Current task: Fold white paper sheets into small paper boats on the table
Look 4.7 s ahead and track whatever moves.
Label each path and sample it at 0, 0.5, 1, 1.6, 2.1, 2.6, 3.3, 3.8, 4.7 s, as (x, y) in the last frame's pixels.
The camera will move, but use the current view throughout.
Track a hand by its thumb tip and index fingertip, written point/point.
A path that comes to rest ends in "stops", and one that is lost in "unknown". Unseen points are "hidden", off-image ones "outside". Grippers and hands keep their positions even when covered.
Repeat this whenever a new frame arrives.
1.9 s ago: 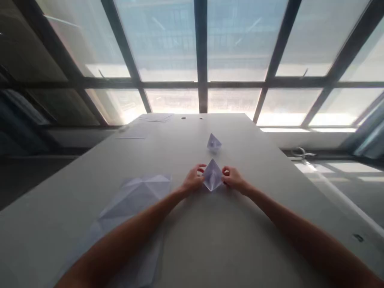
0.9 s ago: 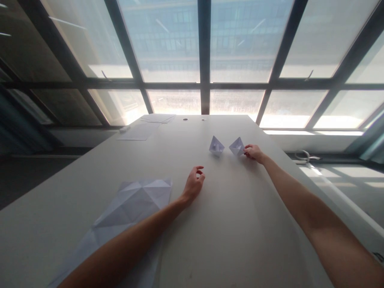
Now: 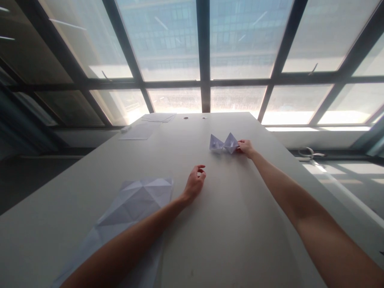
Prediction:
creased white paper sheet: (131, 218) (131, 218) (131, 218) (131, 218) (131, 218) (125, 248) (179, 205) (224, 202) (225, 199)
left hand: (204, 173)/(205, 167) (205, 172)/(207, 167) (205, 173)/(207, 168) (205, 172)/(207, 167) (188, 159)/(191, 155) (153, 185)/(159, 179) (167, 180)/(172, 172) (181, 178)/(183, 168) (214, 184)/(211, 170)
right hand: (235, 143)/(235, 144) (226, 142)/(226, 140) (213, 151)/(213, 150) (214, 155)/(214, 148) (198, 176)/(194, 176) (171, 183)/(169, 184) (204, 164)/(205, 163) (233, 169)/(232, 166) (230, 179)/(229, 167)

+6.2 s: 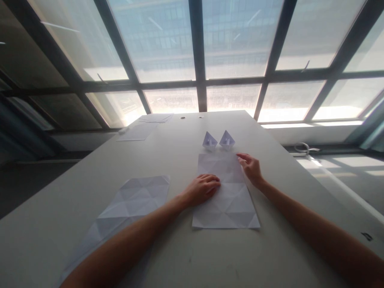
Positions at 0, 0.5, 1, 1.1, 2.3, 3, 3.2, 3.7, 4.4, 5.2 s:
creased white paper sheet: (223, 188) (221, 179) (214, 181) (214, 181) (220, 194) (216, 189) (217, 187) (220, 187) (223, 191) (224, 190)
left hand: (216, 189)/(222, 187) (208, 178)/(212, 178) (201, 177)/(201, 171) (205, 184)/(208, 181) (217, 194)/(221, 177) (211, 184)/(208, 169) (207, 179)/(203, 166) (219, 193)/(222, 178) (219, 203)/(226, 183) (218, 193)/(222, 186)
right hand: (239, 158)/(236, 154) (244, 156)/(241, 151) (244, 158)/(240, 159) (243, 159)/(240, 162) (222, 178)/(222, 181) (224, 178)/(225, 167) (227, 176)/(228, 165) (225, 178)/(221, 170) (225, 178)/(219, 173) (230, 173)/(225, 167)

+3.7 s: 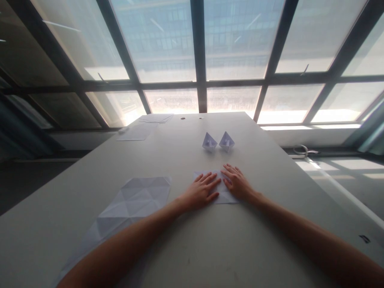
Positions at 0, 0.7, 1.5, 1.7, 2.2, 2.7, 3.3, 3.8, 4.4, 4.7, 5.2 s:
creased white paper sheet: (220, 188) (223, 192) (224, 192) (223, 192) (216, 186) (213, 185) (208, 174) (215, 178) (220, 178) (220, 182) (219, 184)
left hand: (218, 195)/(222, 180) (219, 204)/(226, 184) (218, 195)/(221, 187) (215, 191)/(221, 189) (212, 181)/(213, 183) (226, 198)/(220, 172) (215, 185)/(222, 184) (202, 166)/(205, 171) (202, 171)/(201, 162) (204, 178)/(206, 169) (217, 187)/(218, 173)
right hand: (225, 180)/(221, 171) (224, 179)/(218, 174) (229, 174)/(225, 168) (232, 171)/(229, 169) (234, 163)/(227, 168) (233, 173)/(219, 180) (228, 173)/(222, 167) (234, 164)/(233, 164) (237, 164)/(238, 158) (235, 167)/(232, 163) (224, 180)/(219, 169)

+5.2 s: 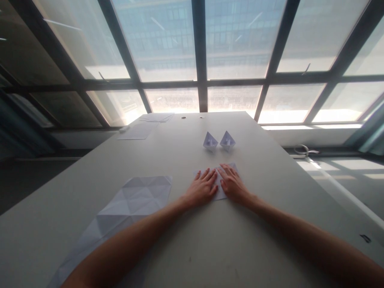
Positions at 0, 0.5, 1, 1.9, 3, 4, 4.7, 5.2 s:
creased white paper sheet: (219, 183) (221, 184) (220, 182) (223, 180) (210, 188) (216, 186) (217, 187) (218, 190)
left hand: (217, 186)/(218, 172) (220, 189)/(219, 174) (213, 182)/(209, 169) (214, 183)/(216, 173) (207, 176)/(212, 166) (217, 186)/(216, 171) (217, 187)/(218, 173) (220, 194)/(224, 177)
right hand: (224, 179)/(219, 168) (222, 178)/(223, 166) (229, 173)/(231, 163) (239, 160)/(234, 158) (216, 190)/(209, 176) (217, 188)/(215, 171) (219, 180)/(217, 169) (224, 176)/(223, 167)

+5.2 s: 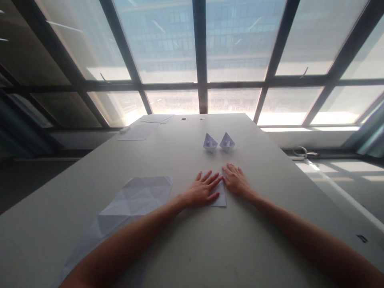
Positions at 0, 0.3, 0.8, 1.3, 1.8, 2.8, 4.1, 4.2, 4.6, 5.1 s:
creased white paper sheet: (218, 191) (219, 195) (219, 193) (216, 190) (214, 188) (212, 188) stops
left hand: (220, 195)/(223, 178) (221, 199)/(227, 180) (220, 195)/(224, 178) (217, 189)/(218, 174) (212, 184)/(212, 171) (211, 182)/(210, 171) (209, 181)/(206, 168) (209, 181)/(205, 167) (207, 180)/(204, 162) (208, 174)/(206, 159)
right hand: (223, 177)/(223, 168) (226, 175)/(225, 168) (223, 179)/(217, 174) (220, 185)/(217, 173) (220, 183)/(215, 174) (219, 197)/(211, 180) (218, 187)/(214, 175) unknown

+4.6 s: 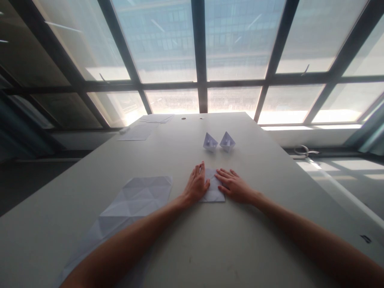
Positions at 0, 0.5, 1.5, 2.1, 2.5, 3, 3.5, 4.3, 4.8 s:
creased white paper sheet: (212, 186) (212, 185) (222, 183) (222, 186) (222, 187) (221, 186) (219, 189) stops
left hand: (208, 180)/(205, 162) (209, 174)/(207, 158) (216, 185)/(221, 172) (217, 188)/(221, 177) (219, 190)/(220, 176) (217, 187)/(215, 168) (214, 184)/(217, 172) (218, 189)/(221, 176) (219, 191)/(225, 179)

